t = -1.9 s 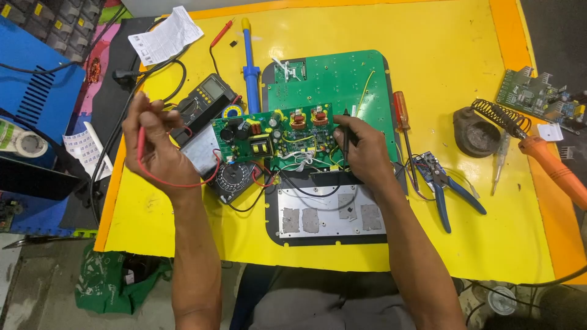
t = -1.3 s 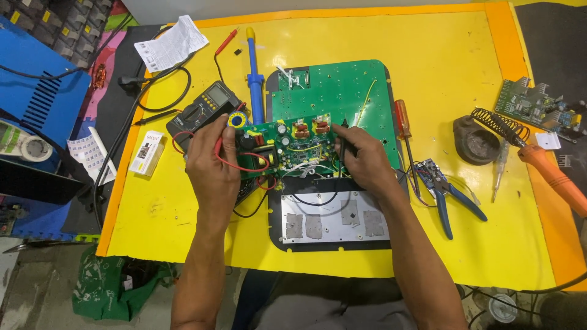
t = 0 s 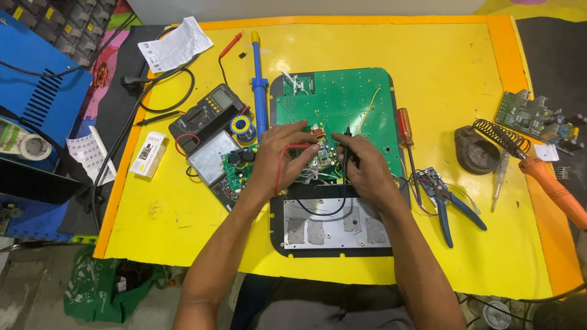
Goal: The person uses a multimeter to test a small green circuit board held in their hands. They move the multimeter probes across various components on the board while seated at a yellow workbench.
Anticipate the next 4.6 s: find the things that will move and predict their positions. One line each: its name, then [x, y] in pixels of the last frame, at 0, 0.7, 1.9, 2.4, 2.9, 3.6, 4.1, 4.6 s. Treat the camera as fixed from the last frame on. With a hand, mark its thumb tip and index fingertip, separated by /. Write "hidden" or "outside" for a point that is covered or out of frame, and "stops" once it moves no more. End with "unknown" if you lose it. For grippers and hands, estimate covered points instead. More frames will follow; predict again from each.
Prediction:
red multimeter probe: [299, 147] [301, 161] [299, 160] [298, 162] [302, 164] stops
black multimeter probe: [347, 148] [350, 150] [348, 165] [345, 168] [344, 172] [340, 175] [336, 175] [335, 174]
right hand: [340, 156]/[334, 136] [328, 150]/[331, 138] [332, 159]/[335, 153] [330, 161]/[330, 156] [332, 164]/[331, 159] [332, 167]/[333, 160] stops

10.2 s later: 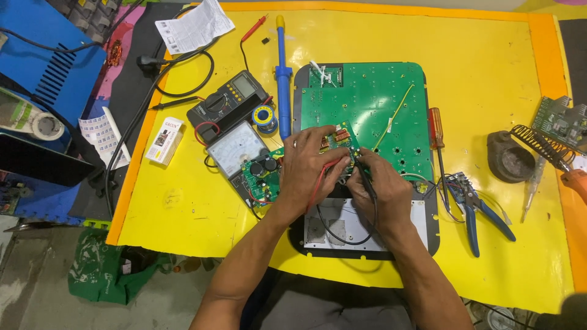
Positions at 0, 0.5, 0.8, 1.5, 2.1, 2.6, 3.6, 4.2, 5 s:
red multimeter probe: [332, 163] [324, 159] [322, 160] [325, 162] [322, 163] [321, 164] [326, 153] [327, 146] [321, 153]
black multimeter probe: [366, 180] [373, 178] [382, 178] [371, 180] [372, 175] stops
left hand: [350, 159]/[347, 154] [345, 154]/[345, 148] [340, 154]/[342, 146] [344, 155]/[344, 151] [341, 156]/[343, 152] [339, 158]/[342, 153] [345, 148]/[342, 134] [346, 143]/[338, 143] [340, 147]/[336, 150]

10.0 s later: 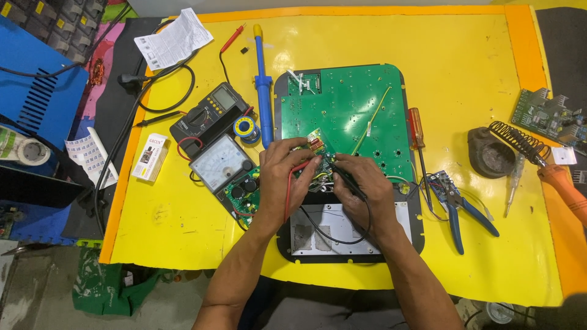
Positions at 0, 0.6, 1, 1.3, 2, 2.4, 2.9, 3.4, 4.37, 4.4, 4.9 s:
red multimeter probe: [301, 166] [301, 165] [281, 167] [283, 172] stops
black multimeter probe: [349, 181] [349, 181] [349, 184] [339, 187] [319, 198] stops
left hand: [318, 159]/[316, 157] [319, 159]/[316, 157] [302, 158]/[300, 162] [299, 165]/[295, 171] stops
right hand: [334, 173]/[334, 166] [334, 173]/[334, 166] [332, 177]/[331, 169] [327, 182]/[324, 171] [310, 190]/[308, 183] stops

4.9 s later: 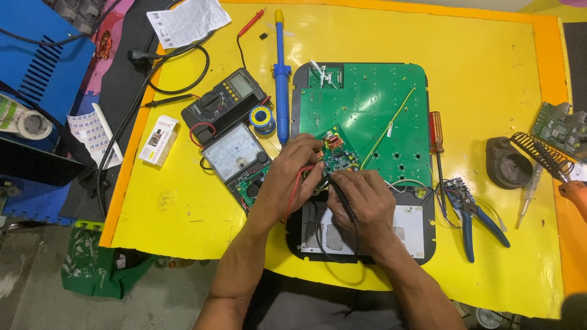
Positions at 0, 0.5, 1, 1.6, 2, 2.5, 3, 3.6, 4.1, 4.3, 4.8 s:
red multimeter probe: [307, 168] [307, 168] [306, 167] [321, 168] [325, 171] [325, 172] [325, 172] [324, 173] [324, 173] [324, 172] [310, 170]
black multimeter probe: [341, 196] [341, 195] [344, 195] [374, 179] [378, 184] [377, 184] [375, 183] [373, 184] [372, 185] [373, 185] [369, 193]
left hand: [324, 164]/[318, 165] [324, 163]/[318, 166] [325, 163]/[319, 165] [339, 162]/[336, 158] [342, 166]/[337, 164] [343, 167]/[338, 166] [344, 167]/[339, 166] [343, 168]/[339, 164] [343, 168]/[339, 166] [343, 168]/[339, 164] [331, 166]/[325, 168]
right hand: [332, 184]/[329, 177] [331, 184]/[330, 175] [333, 185]/[331, 180] [360, 170]/[360, 163] [361, 175]/[362, 169] [360, 174]/[360, 168] [360, 174]/[360, 170] [357, 174]/[358, 171] [358, 175]/[357, 170] [357, 175]/[358, 171] [351, 184]/[352, 180]

